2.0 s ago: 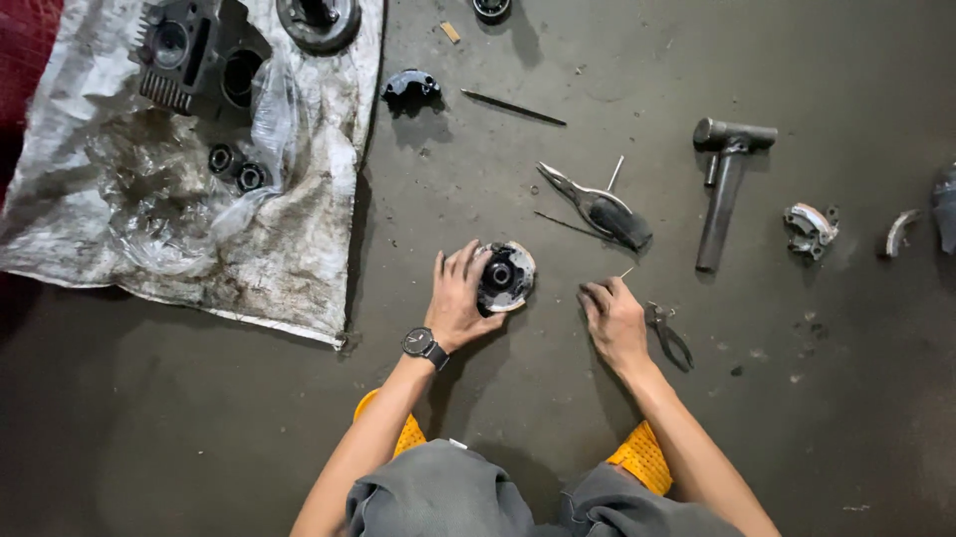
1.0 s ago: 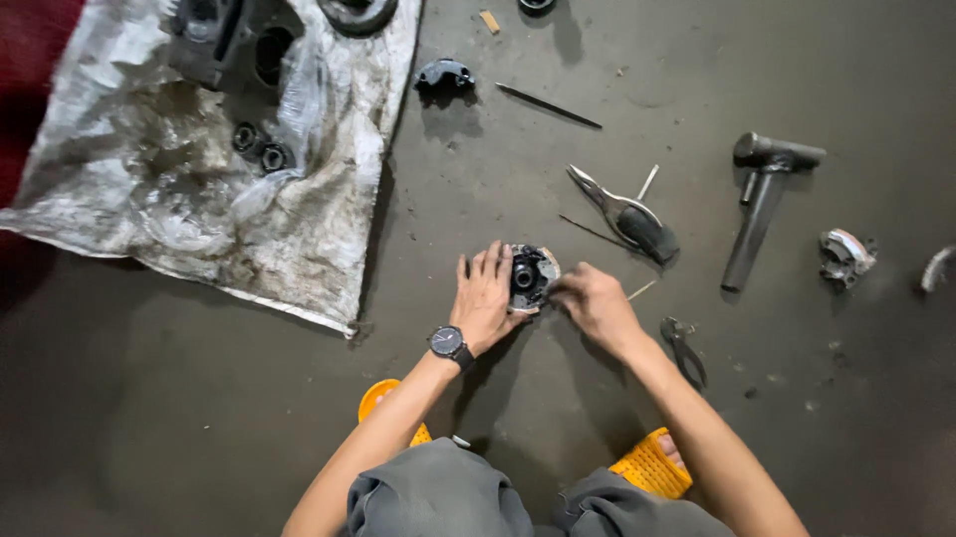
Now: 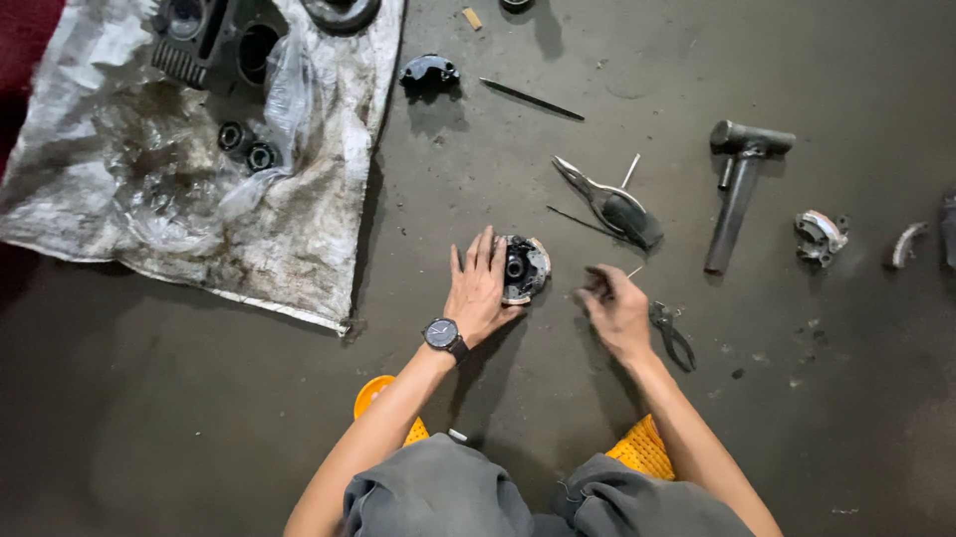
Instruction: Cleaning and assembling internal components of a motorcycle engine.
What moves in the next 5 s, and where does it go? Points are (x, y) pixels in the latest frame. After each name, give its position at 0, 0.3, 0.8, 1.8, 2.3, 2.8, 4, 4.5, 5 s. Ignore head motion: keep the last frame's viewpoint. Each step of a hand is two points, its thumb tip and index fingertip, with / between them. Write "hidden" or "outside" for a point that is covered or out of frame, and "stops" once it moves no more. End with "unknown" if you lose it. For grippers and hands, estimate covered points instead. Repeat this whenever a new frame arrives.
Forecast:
round centrifugal clutch assembly: (518, 268) (511, 271) (523, 290) (522, 281) (525, 275) stops
dark combination pliers: (671, 336) (671, 336) (671, 336) (670, 332) (652, 296) (582, 255) (556, 266) stops
left hand: (519, 312)/(499, 238) (515, 311)/(510, 238) (531, 322)/(529, 307) (526, 246)/(525, 242) (529, 244)/(528, 238) (529, 246)/(527, 239) (533, 247)/(530, 238) (527, 253)/(530, 236) (523, 251)/(528, 236)
right hand: (577, 296)/(591, 269) (601, 300)/(606, 289) (589, 307)/(600, 303) (661, 344)/(689, 333) (639, 310)/(653, 305) (589, 274)/(590, 270) (557, 259)/(553, 277) (556, 255)/(559, 275) (556, 255)/(561, 277)

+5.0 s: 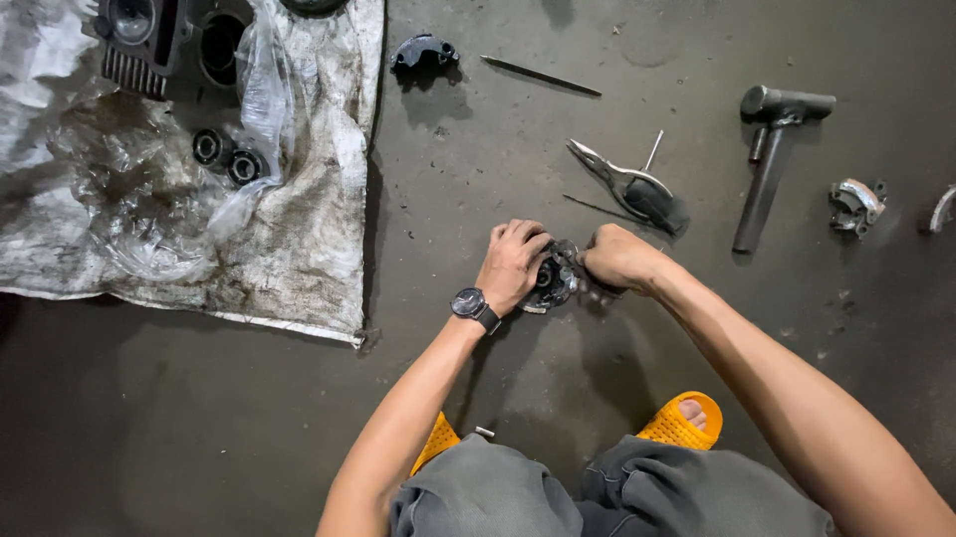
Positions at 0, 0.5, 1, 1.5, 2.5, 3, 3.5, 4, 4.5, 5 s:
dark combination pliers: (581, 270) (584, 268) (580, 268) (581, 268) (580, 270) (584, 267) (597, 269) (591, 250) (571, 263) (587, 252)
left hand: (544, 255)/(549, 238) (547, 254)/(549, 239) (548, 253)/(550, 237) (550, 254)/(551, 237) (546, 255)/(549, 238) (547, 254)/(549, 238) (553, 269)/(541, 234) (553, 325)/(531, 252) (561, 328)/(534, 257) (557, 333)/(533, 262)
right hand: (580, 258)/(586, 282) (578, 255)/(592, 280) (578, 261)/(589, 284) (580, 259)/(591, 288) (577, 261)/(594, 283) (578, 259)/(604, 286) (591, 265)/(604, 285) (587, 245)/(588, 251) (584, 265)/(584, 275) (591, 261)/(590, 271)

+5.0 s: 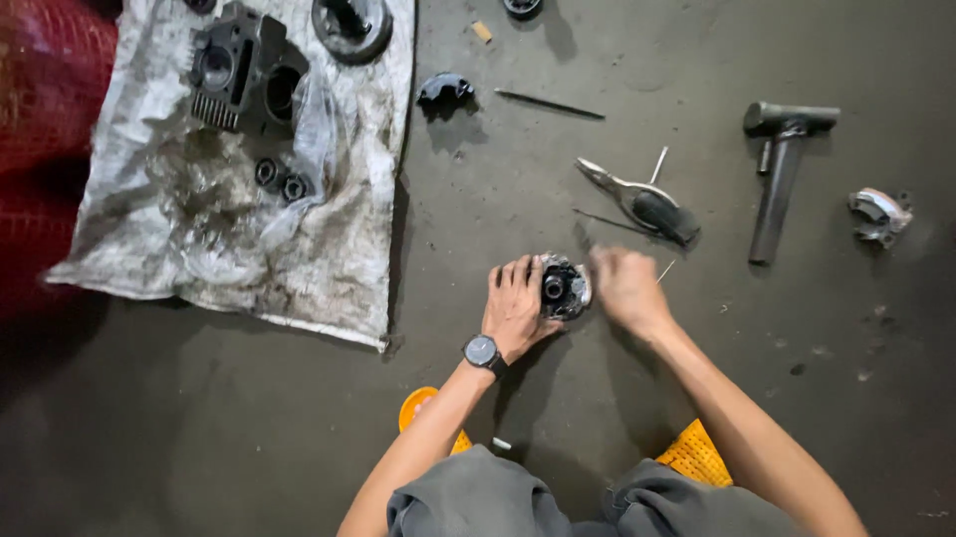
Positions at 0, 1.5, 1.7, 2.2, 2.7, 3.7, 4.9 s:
round centrifugal clutch assembly: (557, 288) (549, 255) (547, 241) (552, 245) (553, 246) (549, 230) (539, 226)
dark combination pliers: (589, 249) (622, 295) (602, 276) (614, 267) (593, 263) (654, 266) (654, 266)
grey-handled tool with thin rod: (665, 218) (665, 218) (665, 218) (665, 218) (665, 218) (653, 191) (599, 310)
left hand: (559, 326)/(536, 257) (516, 285)/(544, 219) (545, 284)/(529, 208) (546, 287)/(532, 215) (545, 286)/(534, 215) (547, 281)/(540, 233) (546, 266)/(535, 250)
right hand: (591, 257)/(592, 267) (629, 304)/(628, 316) (609, 288)/(609, 289) (602, 278)/(601, 282) (595, 285)/(603, 290) (648, 207)/(695, 155) (569, 288)/(559, 262)

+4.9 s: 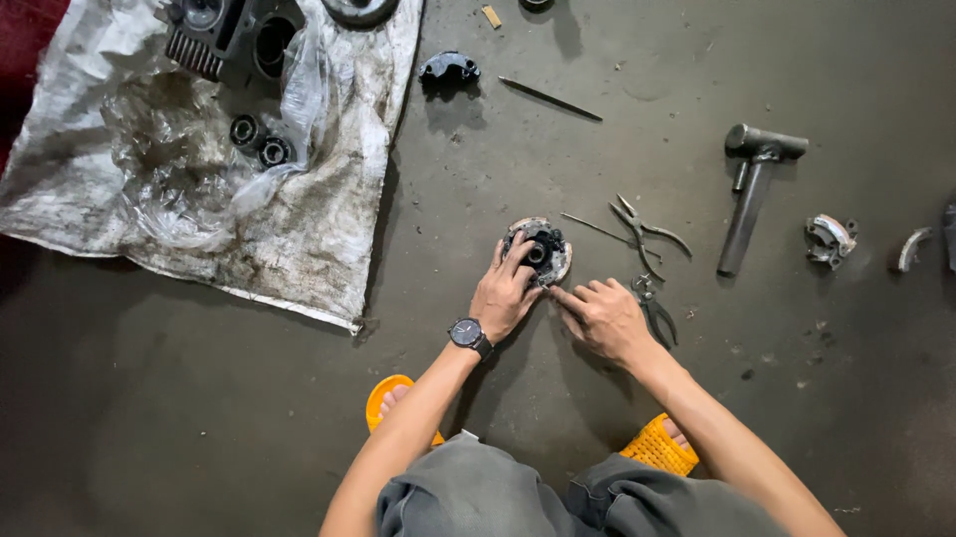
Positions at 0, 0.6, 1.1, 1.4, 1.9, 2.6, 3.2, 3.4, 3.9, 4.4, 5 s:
silver needle-nose pliers: (641, 230) (641, 230) (641, 230) (641, 230) (641, 230) (641, 230) (715, 196) (695, 240) (584, 292) (577, 281) (576, 287)
grey-handled tool with thin rod: (595, 339) (564, 298) (612, 360) stops
left hand: (540, 292)/(530, 276) (538, 289)/(529, 277) (531, 288)/(531, 286) (526, 321)/(533, 307) (512, 282)/(516, 225) (537, 279)/(519, 208) (542, 274)/(521, 206) stops
right hand: (562, 315)/(553, 289) (557, 294)/(557, 287) (582, 346)/(589, 331) (577, 360)/(587, 328) (632, 316)/(648, 293) (619, 306)/(631, 286) (702, 187)/(710, 182) (670, 248)/(670, 250) (583, 307)/(596, 306) (588, 291)/(593, 294) (574, 300)/(586, 300)

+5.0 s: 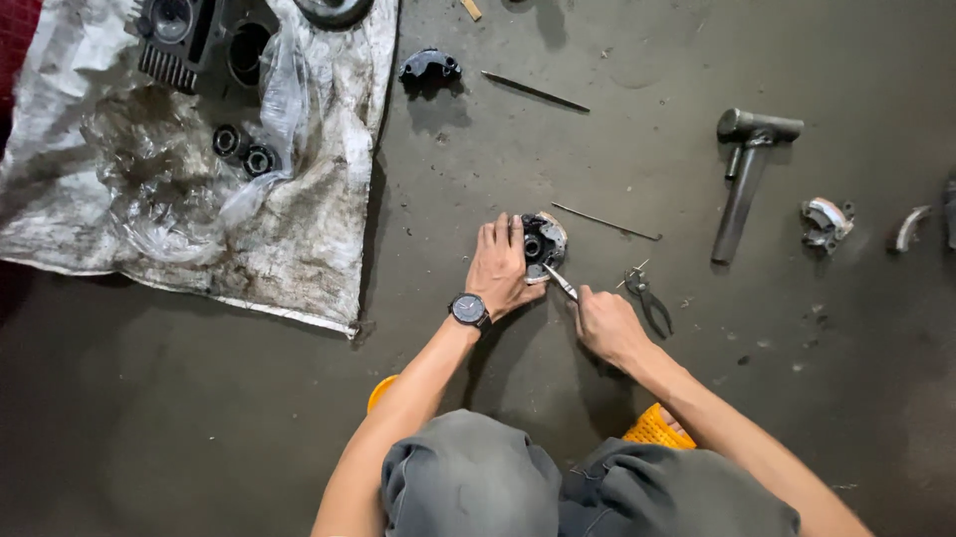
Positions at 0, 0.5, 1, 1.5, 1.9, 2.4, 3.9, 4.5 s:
round centrifugal clutch assembly: (535, 248) (531, 240) (524, 258) (514, 343) (506, 401) (504, 426) (515, 302) (539, 280)
silver needle-nose pliers: (575, 295) (627, 264) (680, 294) stops
left hand: (541, 283)/(513, 217) (541, 274)/(511, 210) (538, 296)/(507, 228) (501, 403)/(512, 300) (460, 478)/(502, 357) (448, 513)/(500, 380) (529, 343)/(501, 267) (560, 311)/(514, 253)
right hand: (574, 307)/(586, 306) (633, 284)/(646, 281) (621, 302)/(631, 281) (587, 321)/(576, 311) (587, 370)/(577, 357) (588, 392)/(578, 380) (614, 367)/(613, 357) (695, 297)/(695, 287)

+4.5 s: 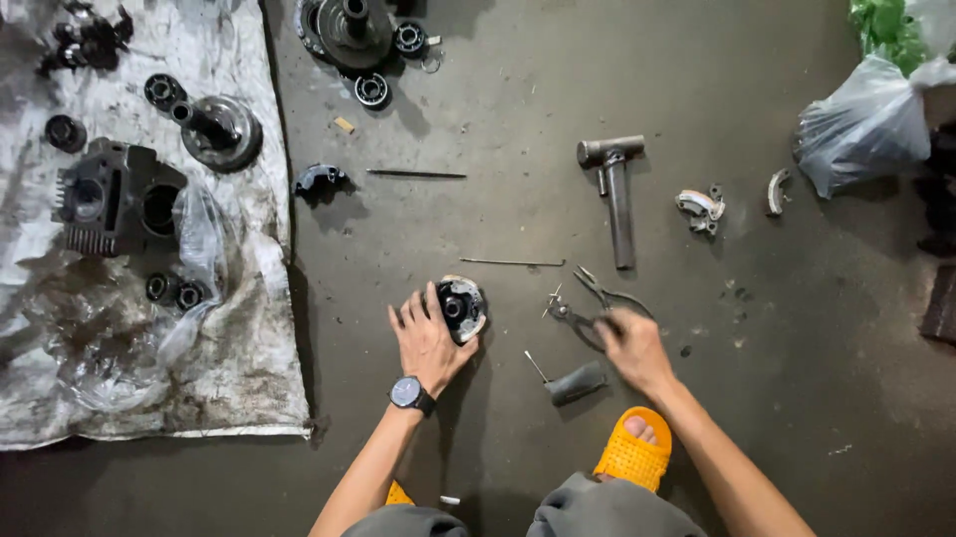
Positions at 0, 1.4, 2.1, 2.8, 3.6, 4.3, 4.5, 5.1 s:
round centrifugal clutch assembly: (456, 309) (452, 319) (429, 314) (432, 315) (418, 318) stops
dark combination pliers: (575, 321) (575, 321) (575, 321) (575, 321) (575, 321) (575, 321) (575, 321) (613, 311)
steel hammer: (617, 186) (617, 186) (635, 220) (500, 358) (510, 331) (574, 274) stops
short steel pin: (602, 180) (489, 349) (435, 330) hidden hidden (458, 360) stops
left hand: (475, 337)/(428, 284) (479, 355)/(487, 343) (435, 338)/(439, 321) (467, 328)/(467, 308) (469, 342)/(469, 321) (380, 319)/(377, 313) (380, 319)/(377, 316) (395, 315)/(400, 305)
right hand: (601, 321)/(602, 313) (502, 353)/(497, 339) (621, 253)/(634, 248) (506, 369)/(512, 323) (526, 330)/(524, 287) (571, 350)/(574, 335) (573, 352)/(582, 337) (569, 324)/(578, 316)

